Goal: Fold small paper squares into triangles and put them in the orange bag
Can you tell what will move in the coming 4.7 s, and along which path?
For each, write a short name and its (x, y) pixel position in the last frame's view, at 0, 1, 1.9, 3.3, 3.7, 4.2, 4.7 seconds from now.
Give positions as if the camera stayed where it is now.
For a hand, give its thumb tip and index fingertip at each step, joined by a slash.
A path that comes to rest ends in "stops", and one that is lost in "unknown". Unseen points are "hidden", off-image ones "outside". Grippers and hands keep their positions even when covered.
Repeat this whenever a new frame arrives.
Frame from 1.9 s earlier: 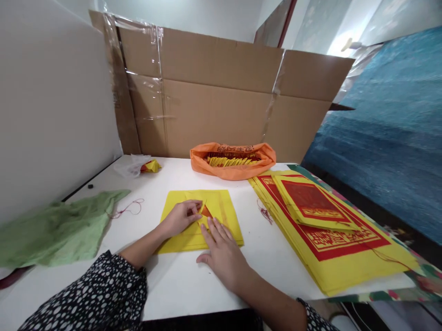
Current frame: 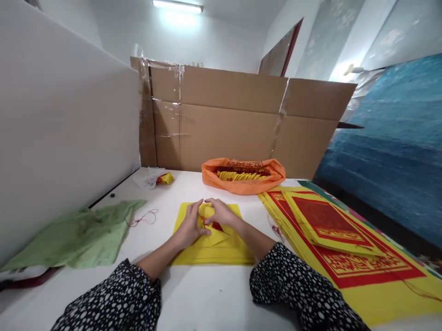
yellow paper square with orange foil: (209, 221) (215, 240) (215, 229) (214, 228) (214, 228) (213, 218) (207, 217)
left hand: (211, 230)/(204, 201) (208, 241)/(221, 220) (212, 226)/(208, 229) (213, 227)/(207, 230) (207, 227)/(210, 219) (213, 219)/(209, 219) (203, 204)/(204, 213)
right hand: (206, 224)/(204, 203) (225, 254)/(213, 255) (203, 274)/(208, 242) (196, 273)/(206, 243) (198, 270)/(205, 241) (213, 246)/(216, 214) (208, 225)/(213, 231)

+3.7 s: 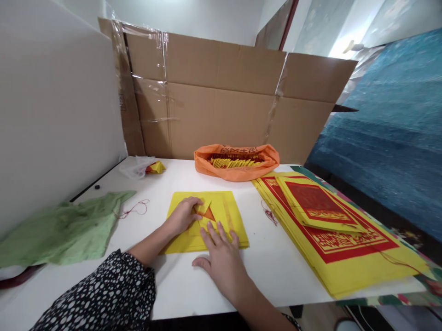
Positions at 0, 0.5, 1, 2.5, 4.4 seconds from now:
yellow paper square with orange foil: (207, 216) (205, 206) (199, 205) (201, 197) hidden
left hand: (200, 215)/(203, 207) (205, 207)/(202, 207) (195, 193)/(196, 202) (195, 192)/(197, 182) (199, 220)/(206, 214)
right hand: (192, 257)/(198, 228) (206, 233)/(209, 202) (200, 213)/(205, 219) (206, 211)/(205, 203) unknown

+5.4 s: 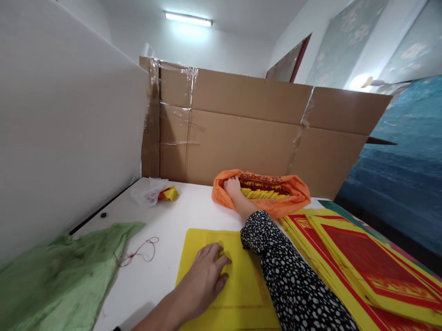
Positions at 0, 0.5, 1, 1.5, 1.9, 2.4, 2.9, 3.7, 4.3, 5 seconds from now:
yellow paper square with orange foil: (235, 274) (235, 274) (235, 274) (243, 273) (244, 272) (240, 286) (240, 274) (240, 272) (239, 271) (237, 274)
left hand: (224, 276)/(233, 265) outside/(245, 282) (239, 323)/(245, 301) (247, 328)/(248, 317) (243, 313)/(244, 305) (236, 301)/(243, 284) (242, 301)/(243, 271) (240, 294)/(240, 264) (236, 290)/(236, 263) (249, 322)/(237, 263)
right hand: (221, 188)/(222, 182) (259, 267)/(250, 251) outside/(272, 300) (292, 321)/(278, 312) (288, 297)/(288, 302) (269, 285)/(272, 290) (250, 255)/(254, 259) (251, 250)/(256, 256) (251, 250)/(256, 256) outside/(230, 284)

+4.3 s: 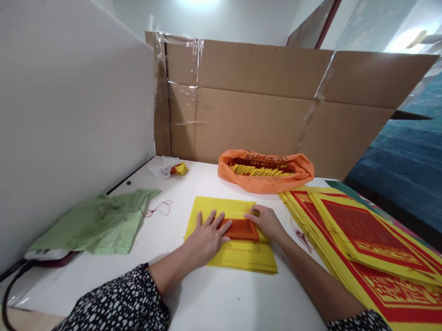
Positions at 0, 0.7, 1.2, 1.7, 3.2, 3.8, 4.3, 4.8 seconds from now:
left hand: (230, 238)/(232, 222) (238, 257)/(233, 221) (201, 247)/(210, 230) (207, 244)/(213, 237) (217, 255)/(219, 236) (218, 257)/(220, 238) (215, 260)/(210, 239) (213, 255)/(207, 238)
right hand: (247, 213)/(250, 218) (225, 276)/(226, 235) (254, 273)/(257, 237) (220, 243)/(211, 232) (225, 233)/(213, 226) (221, 235)/(211, 233) (226, 234)/(222, 236) (227, 250)/(227, 242)

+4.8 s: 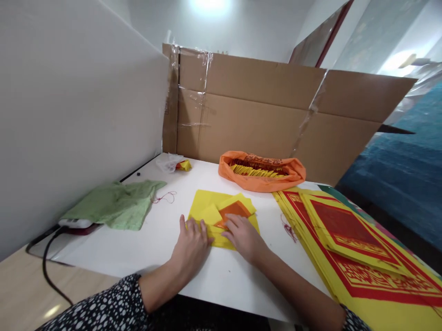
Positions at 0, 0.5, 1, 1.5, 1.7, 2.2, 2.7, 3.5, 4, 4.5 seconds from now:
yellow paper square with orange foil: (229, 214) (221, 211) (238, 207) (231, 218) (230, 217) (231, 218) (231, 218) (232, 220) (238, 219) (228, 218)
left hand: (209, 236)/(205, 223) (186, 213)/(190, 194) (209, 214)/(225, 201) unknown
right hand: (222, 233)/(222, 227) (220, 221)/(208, 219) (260, 203)/(254, 212) (248, 209)/(241, 211) (221, 239)/(217, 217) (226, 219)/(225, 219) (227, 220)/(221, 219) (242, 251)/(233, 237) (246, 218)/(247, 210) (243, 227)/(237, 228)

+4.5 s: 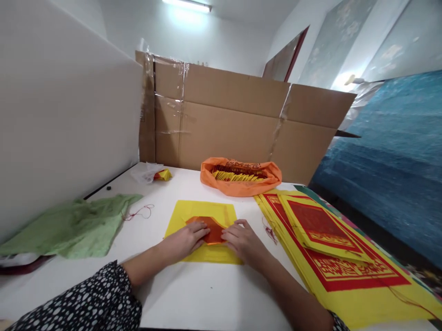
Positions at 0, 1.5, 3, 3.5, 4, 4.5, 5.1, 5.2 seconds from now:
yellow paper square with orange foil: (211, 231) (211, 223) (214, 227) (213, 221) stops
left hand: (206, 238)/(213, 234) (204, 222)/(208, 222) (210, 223)/(216, 224) (205, 241)/(219, 228) (213, 223)/(206, 226) stops
right hand: (227, 238)/(221, 240) (209, 243)/(211, 220) (222, 242)/(208, 236) (217, 237)/(214, 235) (217, 237)/(216, 227) (228, 233)/(220, 226) (212, 235)/(213, 222) (209, 236)/(212, 222)

